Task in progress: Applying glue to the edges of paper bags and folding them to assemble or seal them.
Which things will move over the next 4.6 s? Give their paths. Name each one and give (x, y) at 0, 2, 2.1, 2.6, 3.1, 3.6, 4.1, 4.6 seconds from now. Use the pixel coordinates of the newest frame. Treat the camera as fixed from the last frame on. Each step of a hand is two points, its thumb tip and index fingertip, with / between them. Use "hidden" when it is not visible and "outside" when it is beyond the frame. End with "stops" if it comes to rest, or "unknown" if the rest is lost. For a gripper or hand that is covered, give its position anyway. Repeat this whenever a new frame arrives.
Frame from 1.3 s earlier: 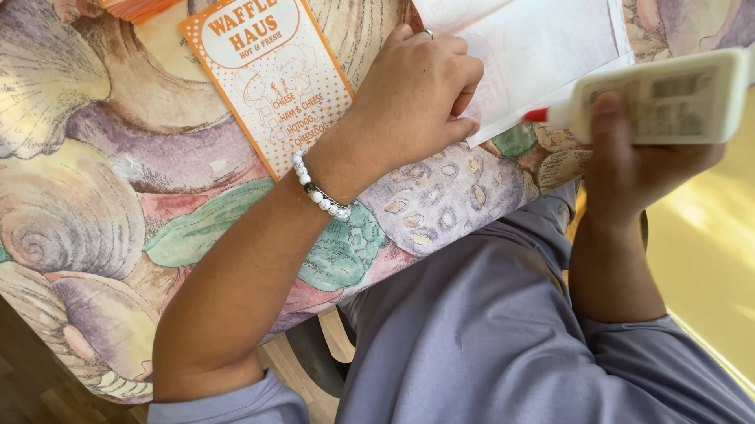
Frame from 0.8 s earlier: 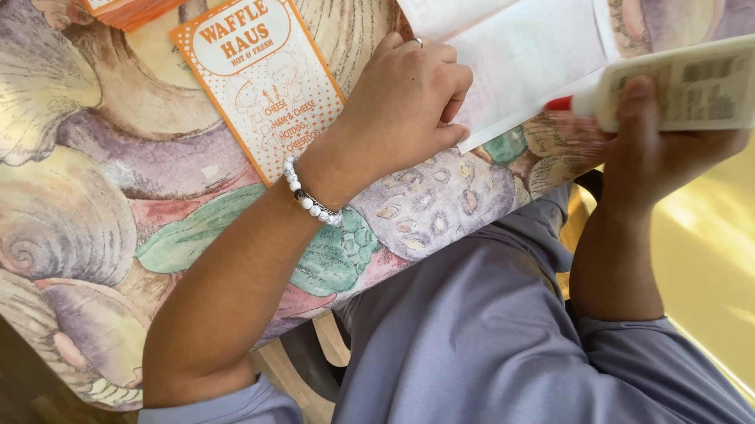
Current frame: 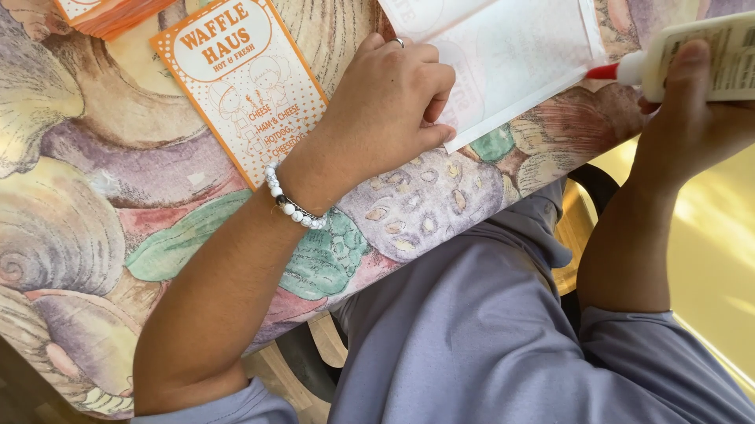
white glue bottle with red tip: (702, 62) (731, 39) (744, 37) outside stops
orange and white Waffle Haus paper bag: (501, 57) (502, 58) (498, 55) (500, 32) (536, 84) (517, 65) (512, 65) (530, 61)
left hand: (449, 137)/(427, 119) (475, 125)/(492, 75) (469, 134)/(488, 80) (474, 132)/(493, 80) (477, 121)/(462, 119) (482, 107)/(494, 56) (475, 114)/(499, 62) (490, 90)/outside
right hand: (697, 44)/(706, 54) (750, 10)/outside unknown

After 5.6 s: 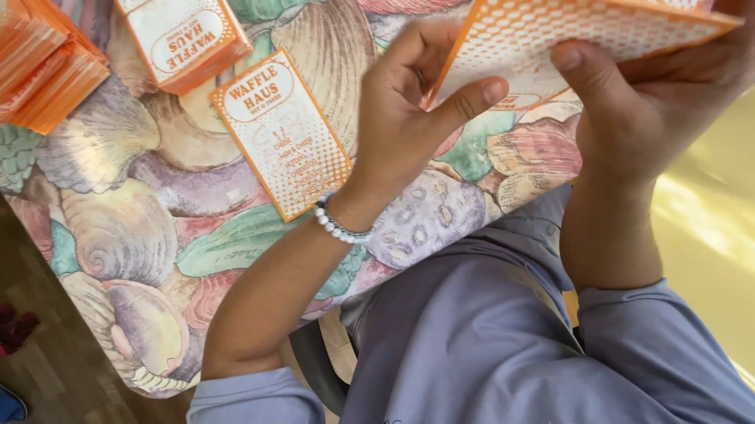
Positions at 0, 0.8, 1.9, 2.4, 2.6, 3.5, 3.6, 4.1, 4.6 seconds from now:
orange and white Waffle Haus paper bag: (554, 41) (552, 106) (560, 116) (521, 111) (492, 99) (527, 116) (528, 106) (525, 101) (519, 106)
left hand: (500, 83)/(475, 60) (499, 91)/(493, 67) (496, 107)/(498, 96) (474, 82)/(477, 70) (481, 90)/(482, 81) (472, 69)/(460, 72) (461, 56)/(445, 65) (449, 48)/(438, 57) (453, 49)/(439, 65)
right hand: (565, 34)/outside (614, 80)/(646, 62) (629, 84)/(663, 72) (565, 107)/outside (499, 60)/(509, 71) (593, 127)/outside (610, 111)/(719, 21) (629, 76)/(657, 66) (644, 66)/(666, 60)

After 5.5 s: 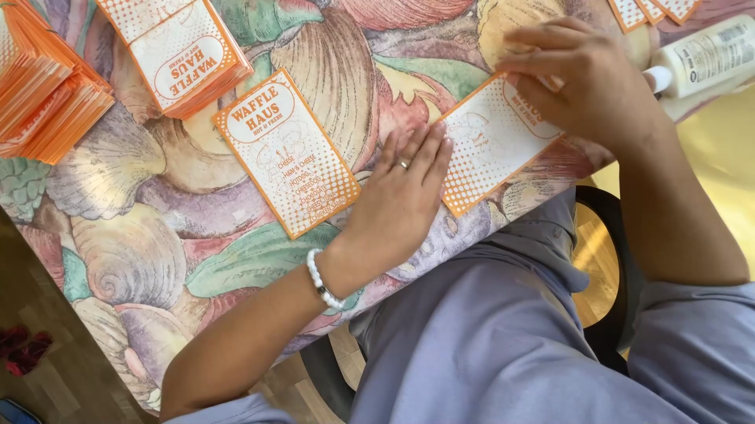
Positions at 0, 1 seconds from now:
left hand: (447, 187)/(452, 139) (439, 200)/(445, 154)
right hand: (515, 70)/(501, 70) (580, 51)/(532, 50)

